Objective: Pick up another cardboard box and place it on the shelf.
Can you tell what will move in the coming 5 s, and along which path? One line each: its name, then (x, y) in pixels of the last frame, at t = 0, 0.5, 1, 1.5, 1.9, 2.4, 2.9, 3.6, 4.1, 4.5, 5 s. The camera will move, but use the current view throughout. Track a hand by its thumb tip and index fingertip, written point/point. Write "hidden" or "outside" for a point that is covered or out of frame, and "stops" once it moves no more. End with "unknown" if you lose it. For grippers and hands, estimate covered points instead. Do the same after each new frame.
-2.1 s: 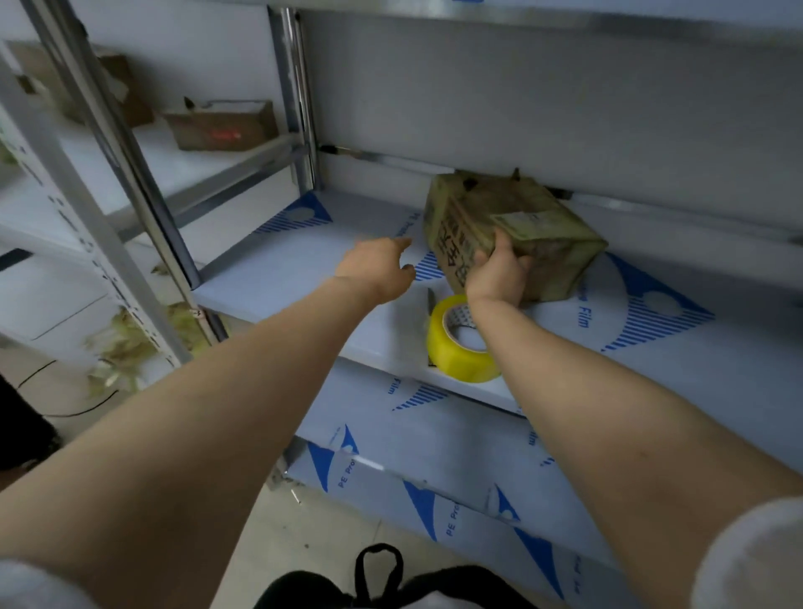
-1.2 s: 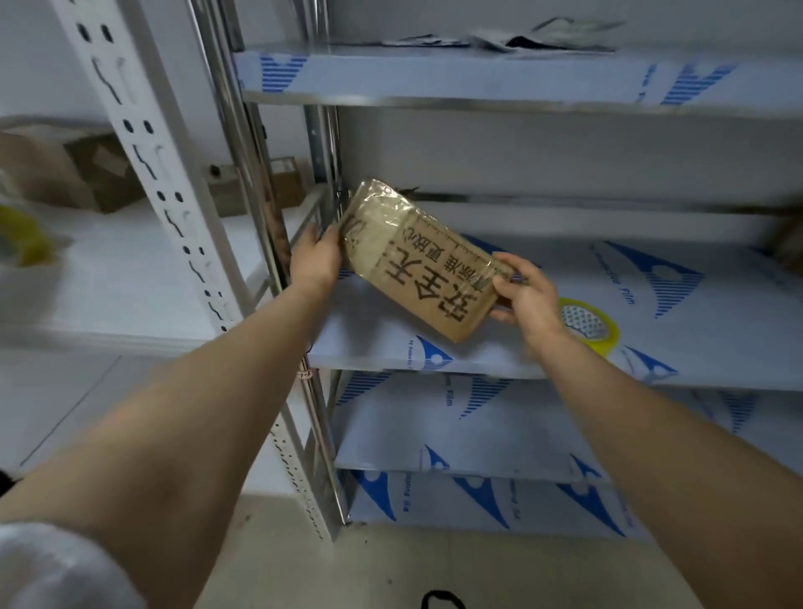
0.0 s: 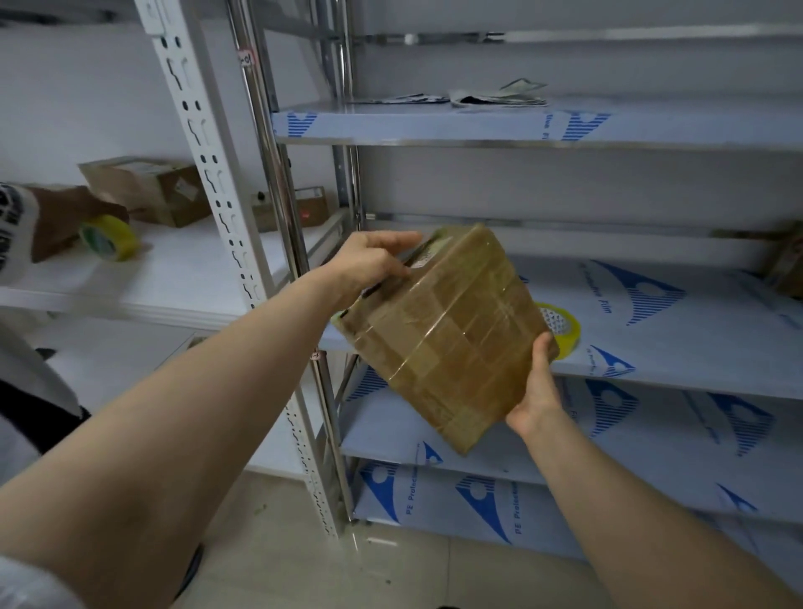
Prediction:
brown cardboard box with Chinese print: (447, 337) (437, 348) (407, 321) (394, 315) (426, 312) (438, 349) (430, 350) (411, 313) (420, 311) (419, 304) (415, 286)
left hand: (403, 279)/(420, 245) (431, 295)/(419, 317) (346, 266)/(363, 316) (285, 288)/(318, 305) (355, 269)/(348, 270) (400, 278)/(397, 271) (393, 244)/(388, 305) (355, 274)/(372, 314) (374, 300)/(373, 306) (375, 292)/(375, 302) (383, 267)/(372, 293)
right hand: (542, 321)/(504, 350) (529, 328)/(485, 357) (507, 309)/(490, 310) (450, 310)/(453, 275) (497, 289)/(487, 295) (526, 343)/(482, 370) (499, 335)/(494, 349) (509, 297)/(488, 316) (474, 315)/(472, 333) (465, 293)/(475, 314) (480, 268)/(482, 288)

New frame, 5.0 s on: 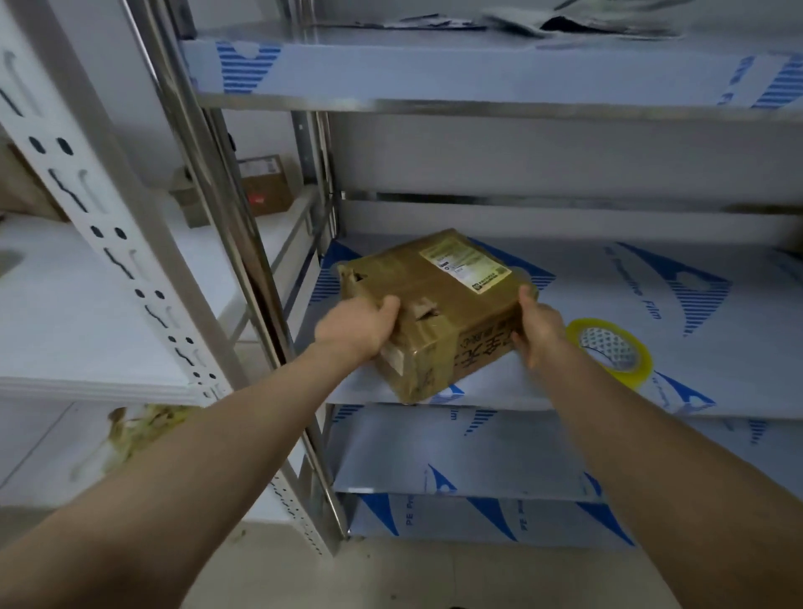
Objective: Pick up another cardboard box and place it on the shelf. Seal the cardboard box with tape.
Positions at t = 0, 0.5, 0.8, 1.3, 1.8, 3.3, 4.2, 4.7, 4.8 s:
brown cardboard box with Chinese print: (434, 311) (439, 307) (449, 306) (446, 305) (447, 305) (465, 306) stops
left hand: (390, 292)/(375, 327) (438, 304)/(431, 284) (450, 295)/(443, 274) (441, 307)/(441, 275) (454, 307)/(445, 275) (393, 307)/(398, 296) (404, 315)/(399, 296) (405, 316)/(396, 306) (405, 316)/(396, 307)
right hand: (523, 284)/(519, 304) (473, 288)/(481, 275) (471, 278)/(476, 273) (444, 307)/(463, 266) (471, 293)/(473, 261) (404, 304)/(407, 296) (406, 303)/(407, 296) (400, 300)/(403, 289) (407, 295)/(404, 288)

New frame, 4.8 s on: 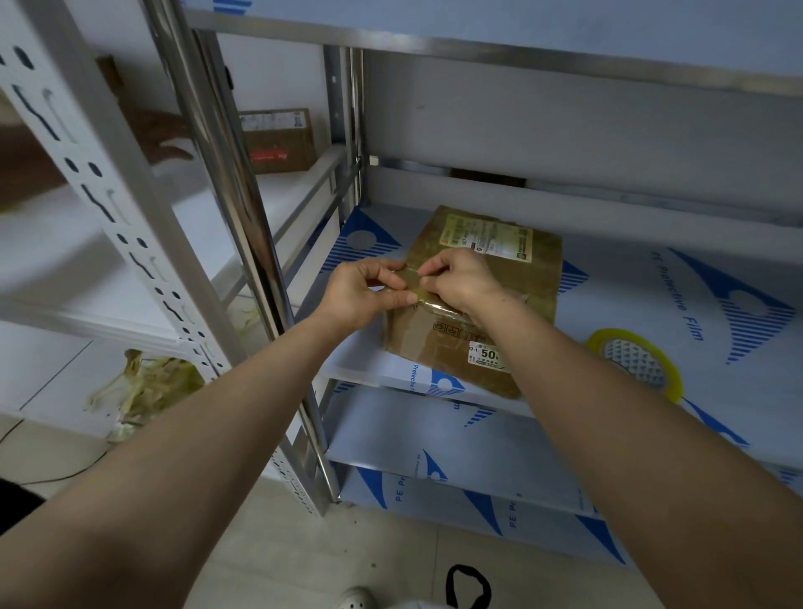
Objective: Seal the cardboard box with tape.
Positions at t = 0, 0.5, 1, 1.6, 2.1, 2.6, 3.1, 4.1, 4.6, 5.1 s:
yellow tape roll: (634, 365) (634, 365) (634, 365) (634, 365) (634, 365) (634, 365) (626, 368) (649, 314) (673, 338) (666, 368)
left hand: (413, 300)/(403, 290) (403, 299)/(407, 289) (416, 293)/(416, 273) (448, 293)/(447, 270) (430, 257)/(411, 264) (420, 260)/(405, 238) (554, 345)/(558, 279) (632, 311)/(636, 245) (639, 301)/(631, 290) (606, 291)/(595, 299)
right hand: (419, 278)/(416, 270) (406, 304)/(409, 286) (419, 324)/(436, 260) (471, 296)/(495, 275) (519, 287)/(537, 296) (551, 281)/(541, 299) (586, 394)/(612, 356) (620, 347)/(621, 337) (626, 323)/(624, 320) (627, 291)/(638, 272)

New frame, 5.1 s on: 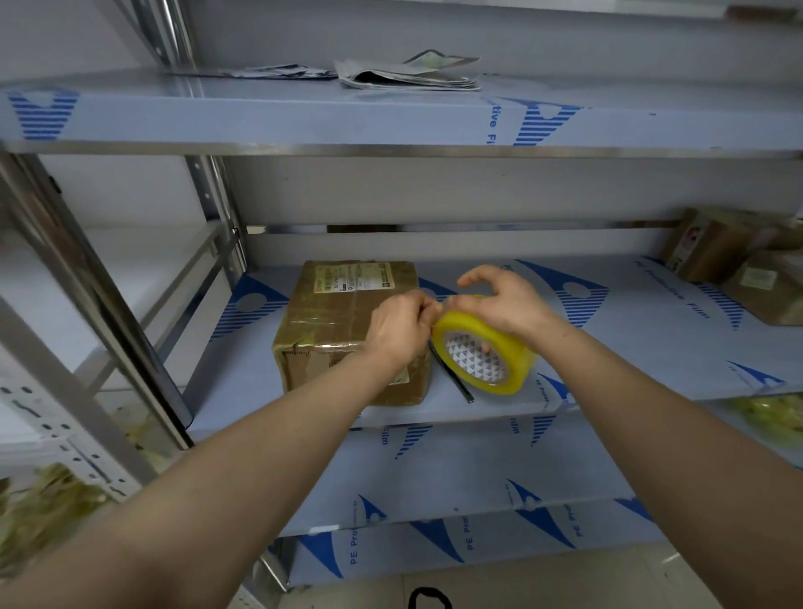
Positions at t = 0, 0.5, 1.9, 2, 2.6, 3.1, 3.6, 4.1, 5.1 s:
brown cardboard box with Chinese print: (349, 326) (349, 326) (346, 334) (345, 334) (347, 348) stops
yellow tape roll: (482, 348) (493, 363) (460, 376) (454, 386) (481, 372) (481, 345) (438, 296) (385, 361) (370, 414)
left hand: (436, 301)/(433, 309) (415, 290)/(411, 273) (283, 312)/(253, 298) (289, 326)/(257, 324) (481, 318)/(462, 315) (471, 284)/(454, 296) (405, 255)/(399, 258) (391, 250)/(375, 266) (374, 251)/(358, 268)
right hand: (446, 297)/(456, 281) (459, 307)/(459, 310) (420, 326)/(425, 323) (416, 337)/(419, 334) (473, 326)/(460, 326) (468, 295)/(466, 292) (450, 244)/(440, 275) (389, 320)/(392, 325) (359, 413)/(354, 407)

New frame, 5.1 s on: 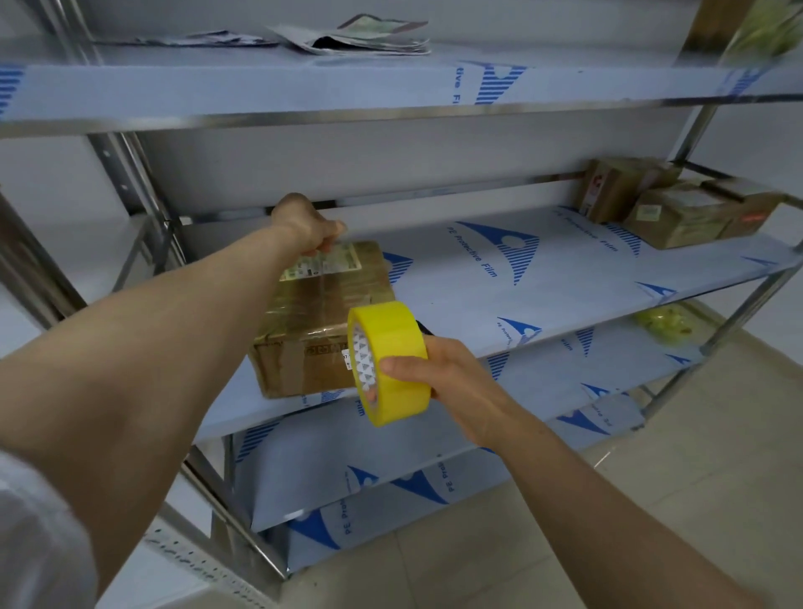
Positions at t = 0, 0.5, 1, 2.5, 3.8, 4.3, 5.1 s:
yellow tape roll: (388, 362) (381, 312) (358, 264) (362, 260) (370, 362) (373, 379) (373, 360)
left hand: (341, 222)/(329, 240) (351, 214)/(335, 228) (363, 235)/(344, 238) (374, 253)/(367, 237) (359, 348)/(353, 253) (348, 355)/(359, 272) (375, 227)/(354, 252)
right hand: (377, 364)/(368, 361) (370, 282)/(369, 313) (327, 201)/(353, 260) (355, 201)/(370, 250) (367, 313)/(372, 355) (374, 339)/(394, 378) (373, 336)/(370, 362)

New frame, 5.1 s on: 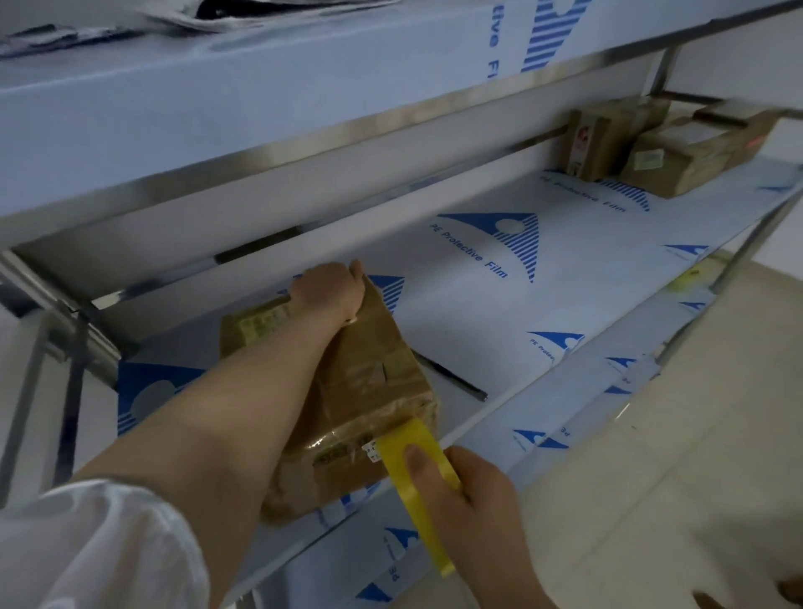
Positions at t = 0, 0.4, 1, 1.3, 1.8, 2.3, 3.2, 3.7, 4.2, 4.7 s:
brown cardboard box with Chinese print: (351, 396) (351, 396) (351, 396) (351, 396) (351, 396) (351, 396) (350, 456) (366, 415) (351, 390) (375, 387)
yellow tape roll: (420, 490) (421, 488) (429, 492) (423, 487) (418, 480) (428, 486) (533, 471) (462, 350) (547, 530) (488, 497)
left hand: (355, 259)/(336, 293) (405, 281)/(355, 268) (436, 318)/(379, 284) (399, 289)/(339, 268) (354, 258)/(330, 270) (411, 326)/(383, 297) (374, 378)/(370, 367) (356, 279)/(340, 309) (350, 265)/(337, 286) (456, 224)/(400, 212)
right hand: (409, 445)/(418, 497) (408, 432)/(451, 486) (413, 428)/(460, 482) (413, 424)/(454, 477) (411, 420)/(455, 468) (413, 417)/(461, 468) (526, 412)/(531, 449) (435, 241)/(444, 322) (507, 433)/(520, 485) (476, 422)/(522, 498)

